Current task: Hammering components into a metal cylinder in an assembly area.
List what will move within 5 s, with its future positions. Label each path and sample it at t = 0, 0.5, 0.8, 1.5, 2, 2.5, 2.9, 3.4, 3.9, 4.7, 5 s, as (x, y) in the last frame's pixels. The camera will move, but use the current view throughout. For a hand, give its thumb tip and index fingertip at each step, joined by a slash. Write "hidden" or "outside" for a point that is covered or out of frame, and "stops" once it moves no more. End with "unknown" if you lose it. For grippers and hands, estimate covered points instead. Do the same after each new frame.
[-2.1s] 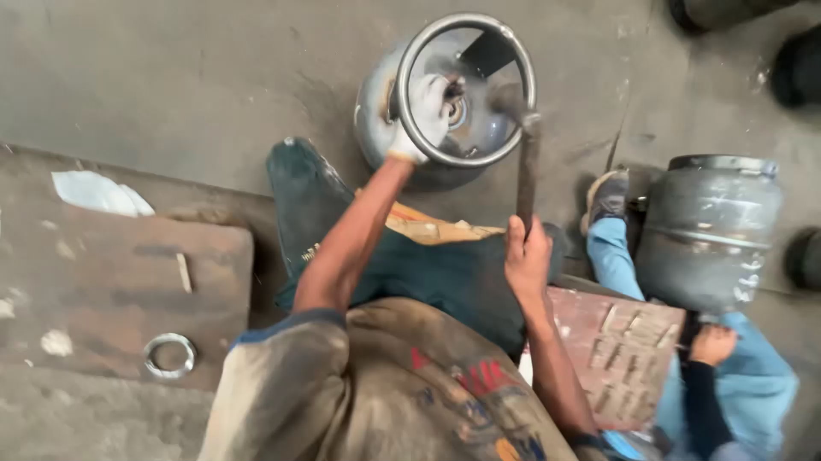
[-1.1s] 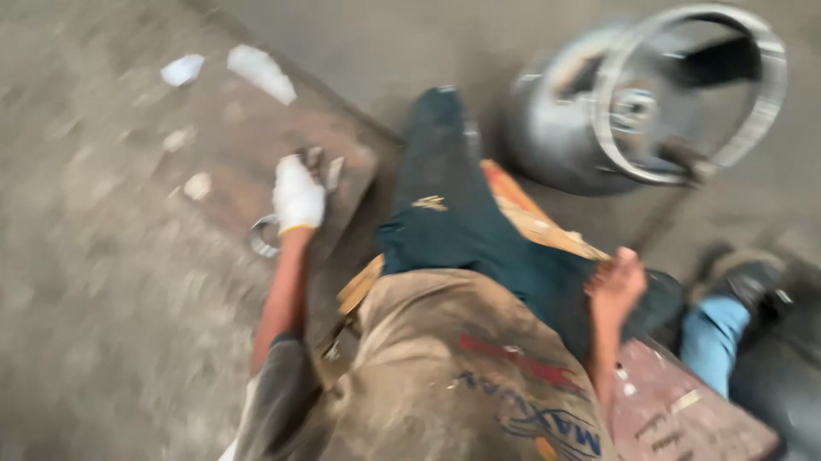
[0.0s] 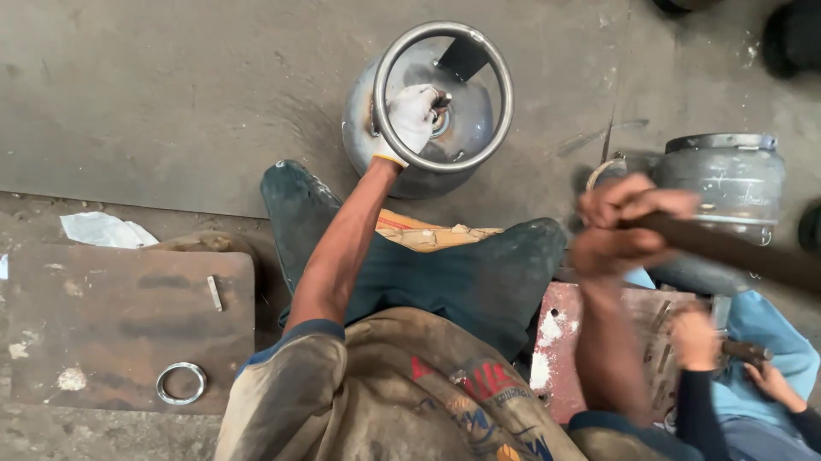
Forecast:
hammer: (731, 250) (513, 230) (507, 272) (510, 251) (505, 256) (490, 249) (491, 250) (480, 250) (489, 287) (489, 279) (488, 277)
grey gas cylinder with ring handle: (421, 122) (421, 122) (421, 122) (421, 122) (387, 149) (259, 68) (151, 28) outside outside stops
small steel punch: (441, 102) (375, 165) (203, 288) (127, 335) stops
left hand: (433, 112)/(442, 100) (385, 169)/(373, 144) (210, 285)/(194, 281) (312, 118)/(347, 87) (328, 145)/(346, 127) (242, 168)/(214, 119) (107, 119)/(96, 69) outside (308, 294)/(310, 267) (320, 316)/(321, 300) (321, 317)/(322, 301)
right hand: (648, 241)/(622, 214) (500, 268)/(495, 283) (493, 307)/(485, 324) (498, 282)/(486, 295) (494, 284)/(481, 299) (482, 278)/(471, 294) (485, 277)/(477, 292) (473, 275)/(470, 295) (474, 316)/(472, 334) (469, 309)/(468, 328) (470, 306)/(468, 322)

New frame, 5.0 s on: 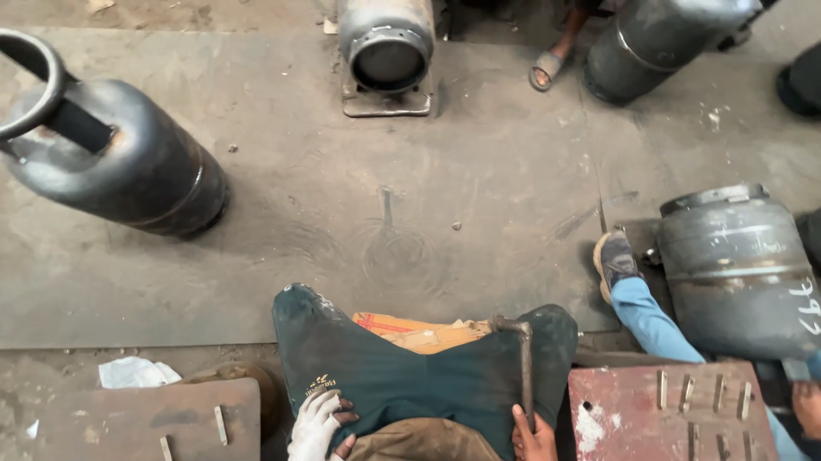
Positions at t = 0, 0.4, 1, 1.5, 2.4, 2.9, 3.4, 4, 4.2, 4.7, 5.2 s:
hammer: (526, 371) (528, 372) (530, 371) (528, 371) (527, 371) (527, 371) (528, 373) (526, 372) (526, 371) (528, 371) (509, 376)
left hand: (353, 434)/(352, 416) (354, 436)/(352, 418) (354, 438)/(353, 419) (353, 440)/(352, 420) (352, 441)/(352, 420) (352, 440)/(351, 421) (352, 441)/(351, 420) (350, 440)/(351, 420) (350, 440)/(351, 420) (352, 440)/(352, 420) (477, 326)/(472, 303)

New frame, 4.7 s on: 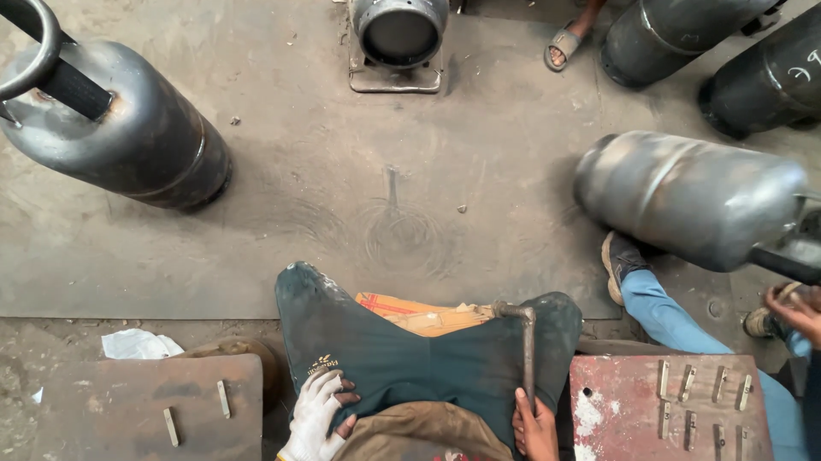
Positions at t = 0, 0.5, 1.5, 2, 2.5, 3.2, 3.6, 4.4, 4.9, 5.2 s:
hammer: (529, 356) (510, 360) (533, 356) (528, 361) (599, 303) (511, 257) (510, 278) (523, 230) (523, 236) (507, 271)
grey gas cylinder marked 793: (693, 199) (693, 199) (487, 213) (444, 221) (440, 216) (435, 225) stops
small steel punch: (223, 398) (223, 398) (223, 398) (223, 398) (223, 398) (213, 411) (273, 358) (452, 204) (442, 204) (318, 287)
left hand: (353, 419)/(354, 400) (482, 311)/(477, 287) (550, 186)/(532, 189) (520, 194)/(505, 201) (524, 235)/(500, 218) (232, 420)/(207, 415) (274, 363)/(255, 355) (443, 212)/(454, 202) (441, 212)/(436, 200) (328, 298)/(318, 285)
right hand: (520, 391)/(522, 415) (503, 390)/(502, 410) (521, 390)/(518, 410) (520, 397)/(514, 417) (582, 348)/(564, 362) (510, 298)/(509, 314) (511, 316)/(510, 332) (525, 274)/(527, 299) (506, 292)/(513, 297) (500, 313)/(500, 330)

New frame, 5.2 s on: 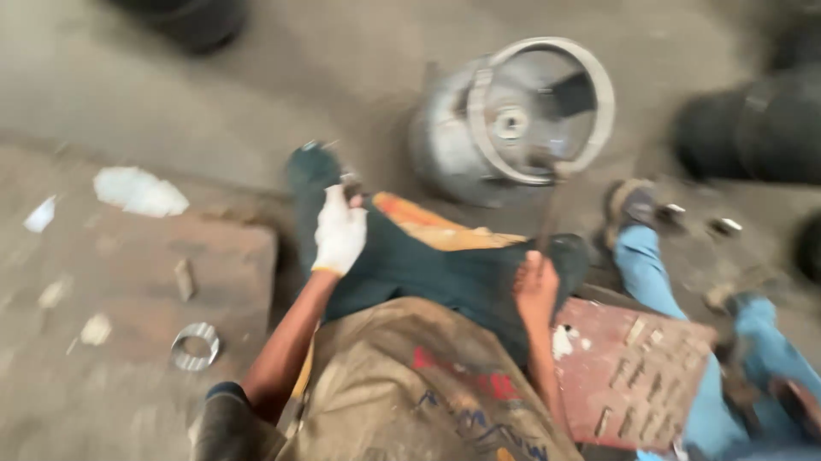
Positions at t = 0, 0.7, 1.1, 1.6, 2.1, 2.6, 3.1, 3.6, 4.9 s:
hammer: (549, 214) (556, 213) (546, 226) (556, 214) (564, 168) (516, 304) (503, 298) (520, 292) (530, 286)
grey gas cylinder marked 793: (490, 132) (490, 132) (490, 132) (490, 132) (490, 132) (490, 132) (490, 132) (485, 152) (284, 38)
small steel punch: (350, 188) (233, 303) stops
small steel punch: (185, 279) (168, 299) (347, 201) (522, 135) (519, 123) (334, 218) (203, 310) stops
left hand: (358, 202)/(348, 185) (192, 307)/(170, 293) (352, 212)/(347, 194) (512, 138)/(523, 130) (510, 133)/(517, 125) (331, 230)/(323, 214) (149, 258)/(108, 247) (442, 90)/(487, 98) (338, 92)/(282, 27)
right hand: (530, 254)/(523, 270) (549, 258)/(540, 274) (534, 267)/(528, 281) (546, 254)/(538, 271) (552, 216)/(555, 227) (506, 340)/(500, 350) (496, 329)/(487, 343) (504, 321)/(492, 335) (516, 315)/(503, 328)

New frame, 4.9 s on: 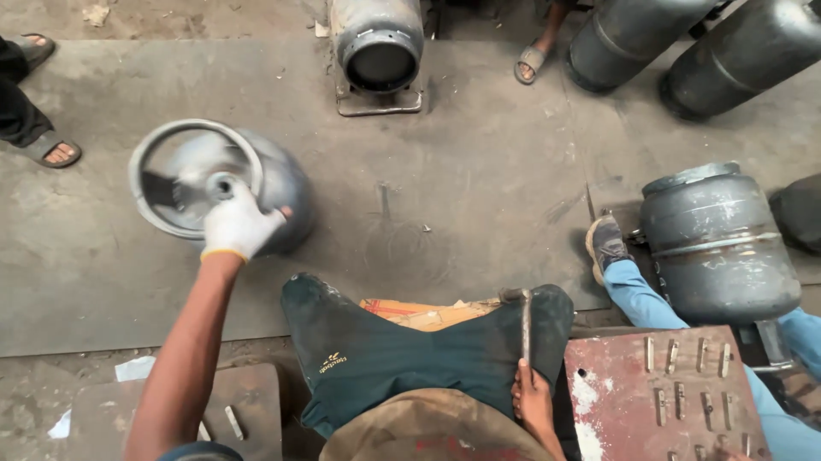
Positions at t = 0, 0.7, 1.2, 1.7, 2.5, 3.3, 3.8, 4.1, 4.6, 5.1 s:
hammer: (526, 330) (529, 327) (526, 322) (531, 324) (534, 309) (535, 308) (480, 252) (479, 258) (482, 274) (487, 236)
grey gas cylinder marked 793: (237, 190) (187, 176) (205, 172) (205, 172) hidden hidden hidden hidden hidden hidden
grey gas cylinder marked 794: (377, 42) (377, 42) (377, 42) (439, 102) (407, 192) (411, 218) (404, 232) stops
small steel punch: (235, 423) (235, 423) (235, 423) (235, 423) (235, 423) (235, 423) (235, 423) (234, 419) (383, 276) (424, 217)
left hand: (290, 215)/(241, 185) (238, 171)/(212, 159) (347, 121)/(334, 116) (419, 94)/(404, 65) (454, 230)/(427, 221) (393, 251)/(397, 241) (364, 301)/(346, 268) (258, 418)/(228, 415) (389, 282)/(382, 268) (422, 224)/(422, 218)
right hand: (523, 364)/(517, 383) (525, 358)/(518, 378) (526, 355)/(520, 374) (530, 356)/(523, 376) (535, 345)/(529, 364) (537, 345)/(531, 367) (485, 290)/(493, 304) (485, 298)/(488, 312) (491, 314)/(494, 330) (499, 274)/(506, 295)

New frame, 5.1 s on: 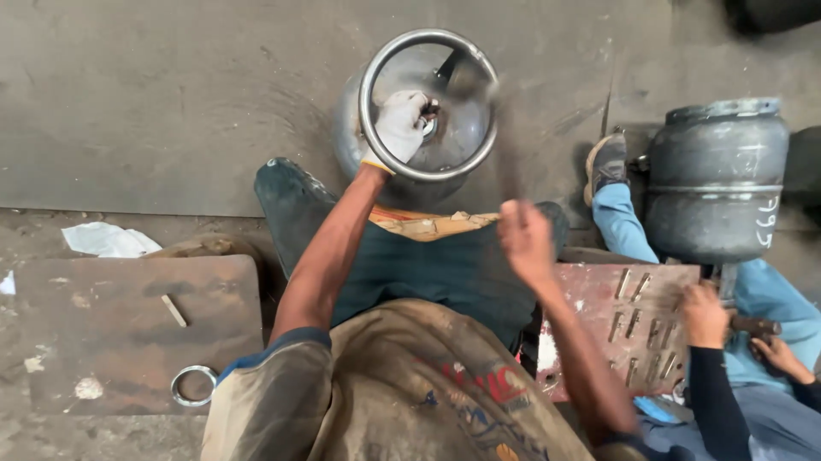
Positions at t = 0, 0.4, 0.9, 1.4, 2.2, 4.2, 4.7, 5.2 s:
hammer: (505, 154) (479, 152) (490, 187) (508, 175) (549, 154) (486, 287) (485, 290) (486, 279)
grey gas cylinder marked 794: (410, 131) (410, 131) (410, 131) (410, 131) (410, 131) hidden hidden (207, 63)
small steel punch: (430, 108) (424, 109) (293, 218) (224, 296) (224, 296) hidden hidden hidden
small steel punch: (174, 310) (174, 310) (174, 310) (160, 312) (447, 110) hidden hidden hidden
left hand: (426, 117)/(428, 109) (416, 119)/(417, 111) (295, 228)/(282, 212) (183, 320)/(152, 315) (440, 119)/(446, 110) unknown
right hand: (508, 202)/(507, 225) (481, 203)/(491, 218) (484, 235)/(482, 248) (495, 225)/(494, 236) (545, 211)/(538, 236) (489, 323)/(488, 329) (490, 324)/(490, 332) (490, 313)/(493, 325)

